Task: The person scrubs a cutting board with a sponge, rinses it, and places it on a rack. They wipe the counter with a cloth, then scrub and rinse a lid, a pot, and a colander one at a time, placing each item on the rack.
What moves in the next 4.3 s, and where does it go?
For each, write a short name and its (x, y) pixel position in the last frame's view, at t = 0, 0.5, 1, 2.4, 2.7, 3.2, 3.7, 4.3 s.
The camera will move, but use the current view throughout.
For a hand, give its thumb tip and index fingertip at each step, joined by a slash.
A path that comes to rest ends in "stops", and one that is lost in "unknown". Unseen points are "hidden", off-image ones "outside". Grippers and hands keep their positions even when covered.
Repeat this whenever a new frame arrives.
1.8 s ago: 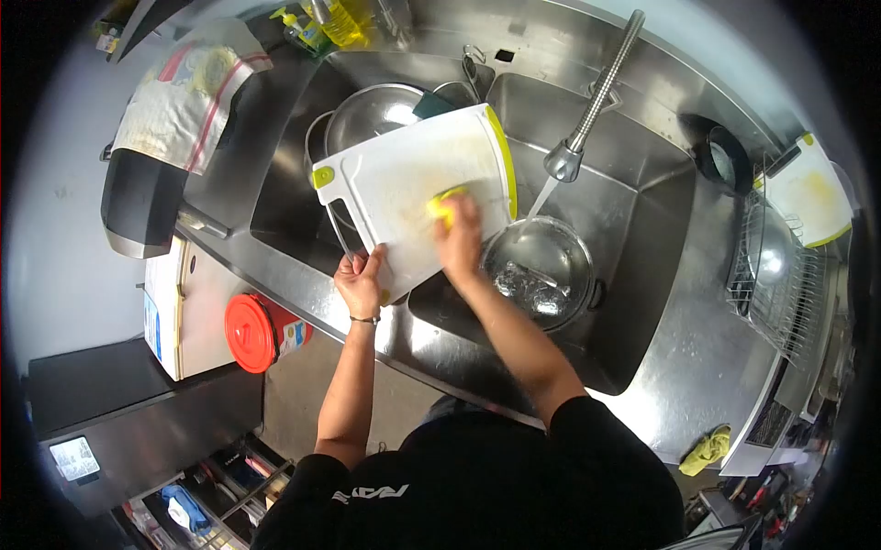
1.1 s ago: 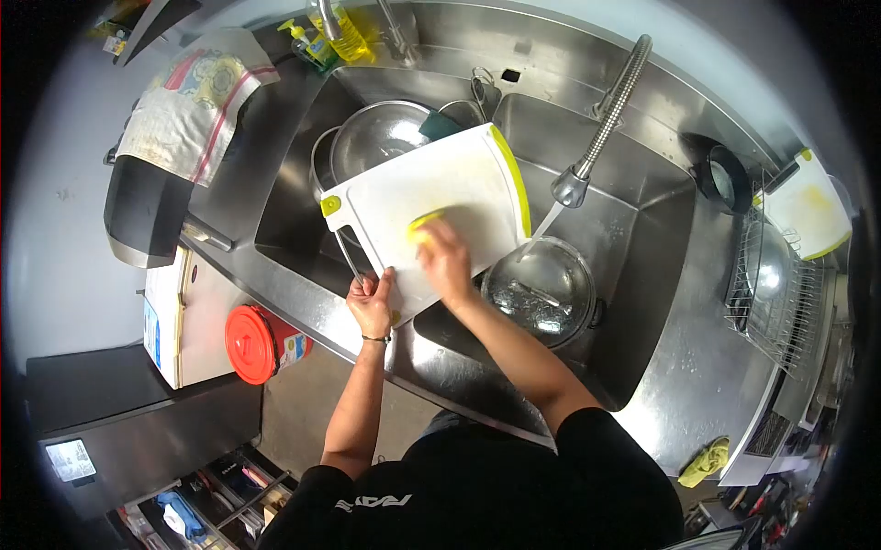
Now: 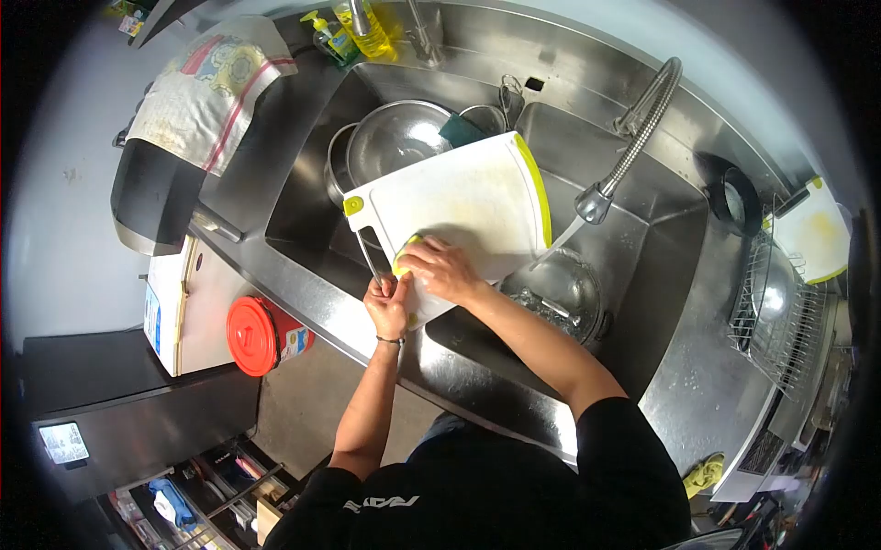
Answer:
large white cutting board with green trim: (449, 223) (456, 227) (459, 226) (641, 311) (588, 363) (627, 418) (831, 338) (830, 261)
yellow sponge: (407, 257) (370, 207) (413, 228) hidden hidden hidden hidden hidden
left hand: (406, 271)/(388, 289) (411, 277)/(396, 292) (411, 274)/(393, 293) (565, 306)/(548, 289) (515, 284)/(505, 280) (534, 342)/(526, 345) (813, 287)/(811, 278) (809, 222)/(801, 207)
right hand: (411, 256)/(400, 252) (375, 211)/(371, 202) (417, 234)/(410, 223) (715, 380)/(719, 375) (652, 411)/(656, 400) (701, 445)/(695, 428) (839, 364)/(843, 361) (846, 287)/(850, 286)

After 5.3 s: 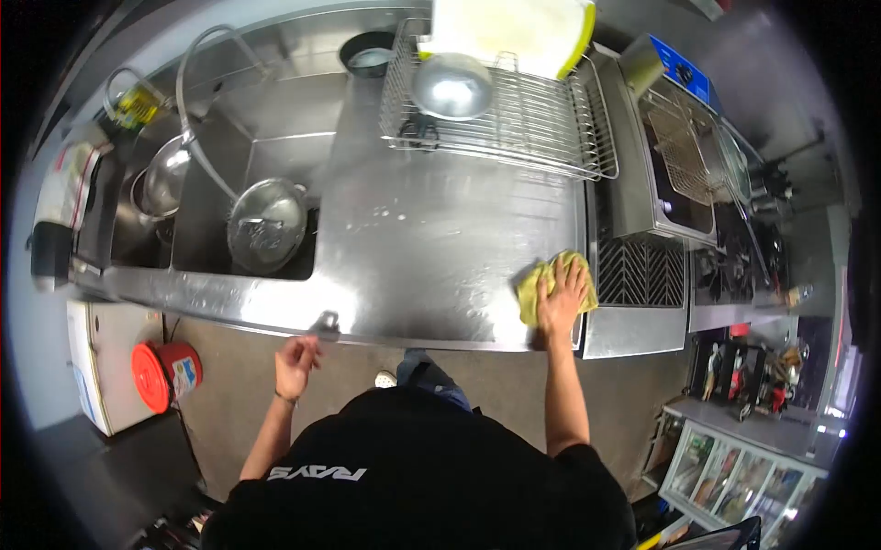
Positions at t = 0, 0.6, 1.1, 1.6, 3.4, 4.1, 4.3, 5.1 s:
yellow cloth: (555, 289) (429, 287) (322, 294) (542, 260) (342, 176) (249, 301) (184, 293) (202, 175)
left hand: (312, 339)/(316, 340) (313, 459)/(313, 454) (298, 422)/(304, 421) (288, 407)/(294, 410) (321, 444)/(323, 444) (279, 398)/(279, 395) (266, 411)/(266, 406) (208, 406)/(212, 407)
right hand: (535, 274)/(562, 252) (429, 286)/(424, 262) (300, 309)/(308, 274) (533, 260)/(562, 235) (338, 182)/(328, 154) (238, 331)/(236, 295) (175, 315)/(174, 284) (195, 149)/(215, 149)

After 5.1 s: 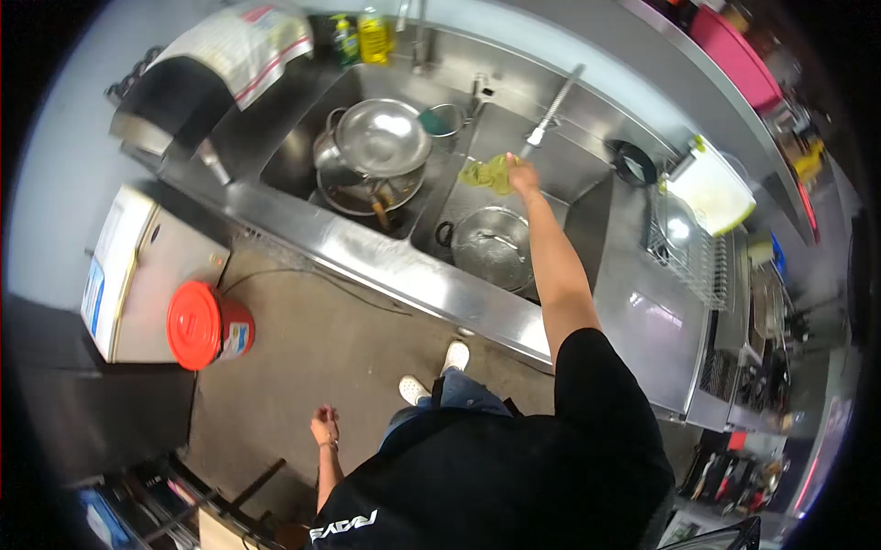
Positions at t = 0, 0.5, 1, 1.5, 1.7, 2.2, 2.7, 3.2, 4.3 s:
yellow cloth: (489, 173) (513, 172) (522, 174) (473, 152) (461, 148) (467, 167) (408, 270) (233, 189) (619, 367)
left hand: (328, 403)/(331, 406) (501, 198)/(489, 150) (517, 154)/(527, 160) (470, 138)/(473, 138) (461, 133)/(458, 136) (446, 157)/(443, 141) (374, 269)/(366, 237) (246, 362)/(238, 356) (404, 268)/(403, 256)
right hand: (508, 148)/(512, 160) (521, 151)/(516, 152) (531, 170)/(518, 167) (459, 167)/(465, 157) (453, 167)/(458, 162) (478, 176)/(470, 171) (425, 279)/(427, 270) (230, 190)/(238, 171) (610, 358)/(629, 361)

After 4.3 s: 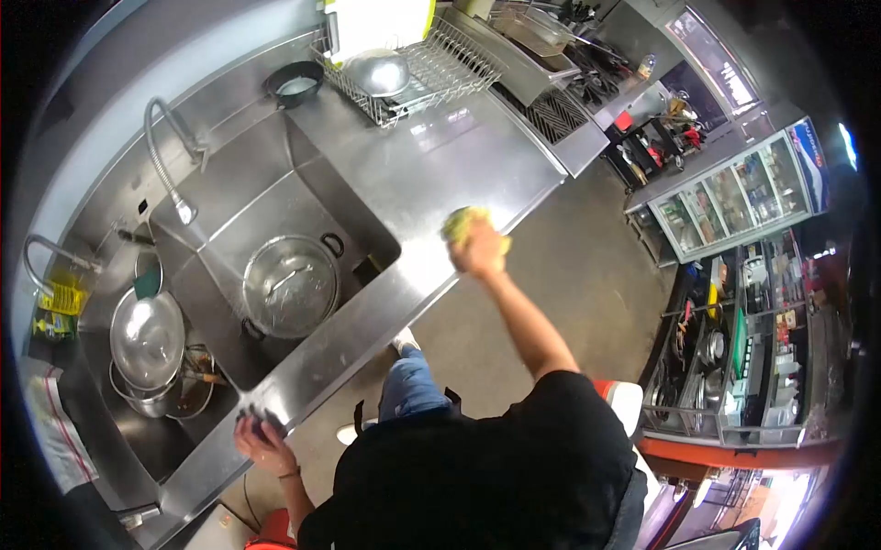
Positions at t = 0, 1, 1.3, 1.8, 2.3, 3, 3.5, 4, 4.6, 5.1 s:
yellow cloth: (472, 232) (442, 128) (452, 129) (390, 173) (331, 137) (476, 248) (537, 211) (526, 215) (590, 155) (577, 143)
left hand: (263, 420)/(251, 415) (252, 408)/(230, 410) (253, 411)/(232, 413) (255, 407)/(235, 408) (256, 406)/(238, 407) (249, 413)/(234, 412) (373, 402)/(359, 400) (433, 330)/(426, 327) (444, 332)/(436, 330) (453, 356)/(448, 355)
right hand: (457, 237)/(474, 216) (424, 127)/(437, 110) (440, 136)/(448, 113) (371, 192)/(376, 158) (318, 161)/(308, 139) (459, 263)/(466, 231) (544, 209)/(547, 212) (522, 224)/(523, 211) (581, 161)/(580, 146) (566, 144)/(566, 131)

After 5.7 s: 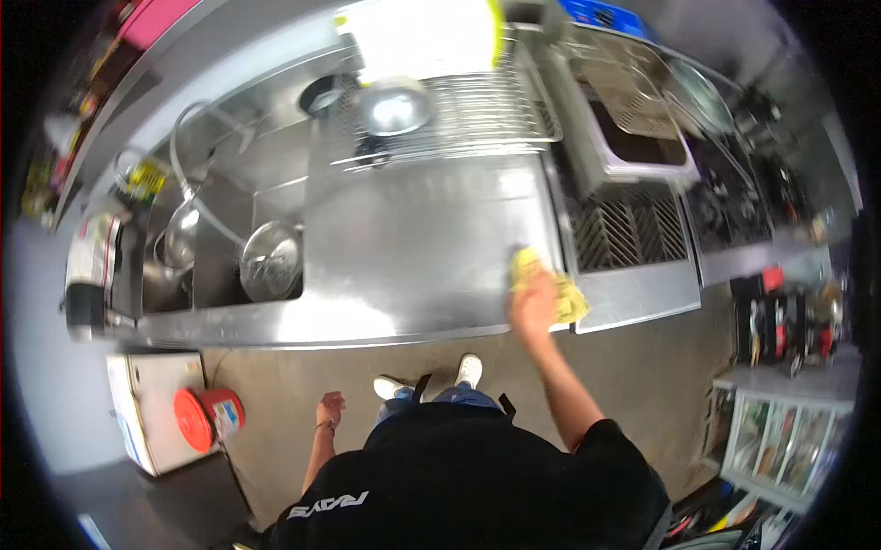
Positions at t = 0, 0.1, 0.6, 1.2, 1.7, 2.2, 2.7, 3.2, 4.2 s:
yellow cloth: (548, 289) (454, 292) (395, 245) (387, 254) stops
glass pot lid with metal rim: (271, 261) (271, 261) (271, 261) (264, 263) (247, 243) (267, 229) (244, 239) (248, 247) (241, 239)
left hand: (338, 394)/(339, 390) (339, 420)/(340, 419) (286, 441)/(290, 441) (206, 290)/(209, 288) (210, 239)/(214, 240) (232, 237)/(245, 239) (218, 250)/(223, 240) (224, 255)/(230, 251) (222, 255)/(225, 244)
right hand: (522, 280)/(537, 258) (432, 311)/(425, 284) (367, 249)/(369, 220) (255, 264)/(260, 254) (246, 212)/(254, 214) (266, 218)/(257, 224) (304, 225)/(305, 226) (248, 161)/(251, 161) (286, 262)/(287, 245)

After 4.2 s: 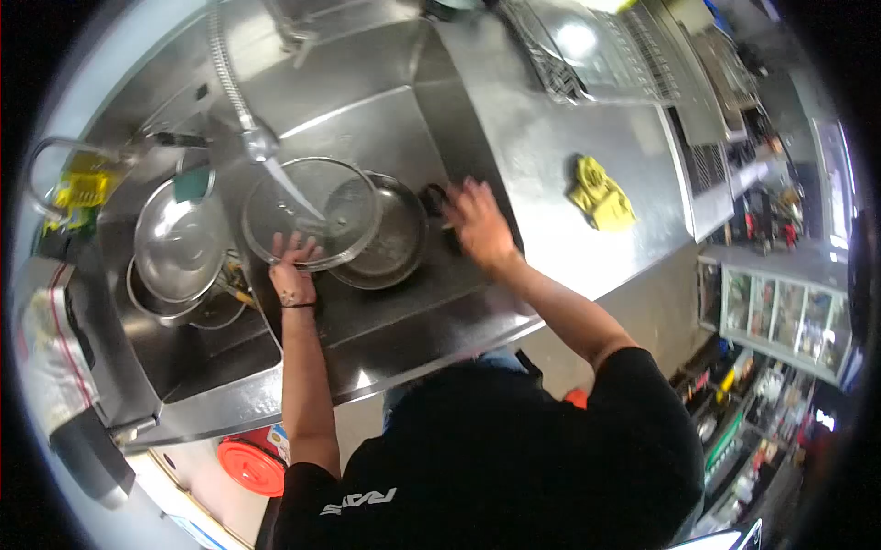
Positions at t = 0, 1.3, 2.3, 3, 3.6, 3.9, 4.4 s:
yellow sponge: hidden outside (395, 198) (403, 142) (424, 110) (419, 82) (407, 101)
glass pot lid with metal rim: (311, 213) (378, 246) (385, 218) (393, 195) (395, 188) (392, 194) (384, 211)
left hand: (298, 248)/(281, 231) (366, 276)/(328, 277) (383, 248)/(358, 219) (388, 246)/(344, 202) (387, 231)/(363, 207) (361, 221)/(348, 210) (344, 224)/(337, 213)
right hand: (462, 225)/(448, 200) (437, 2)/outside (389, 200)/(375, 173) (388, 152)/(398, 135) (399, 130)/(404, 102) (396, 112)/(384, 82) (388, 127)/(373, 95)

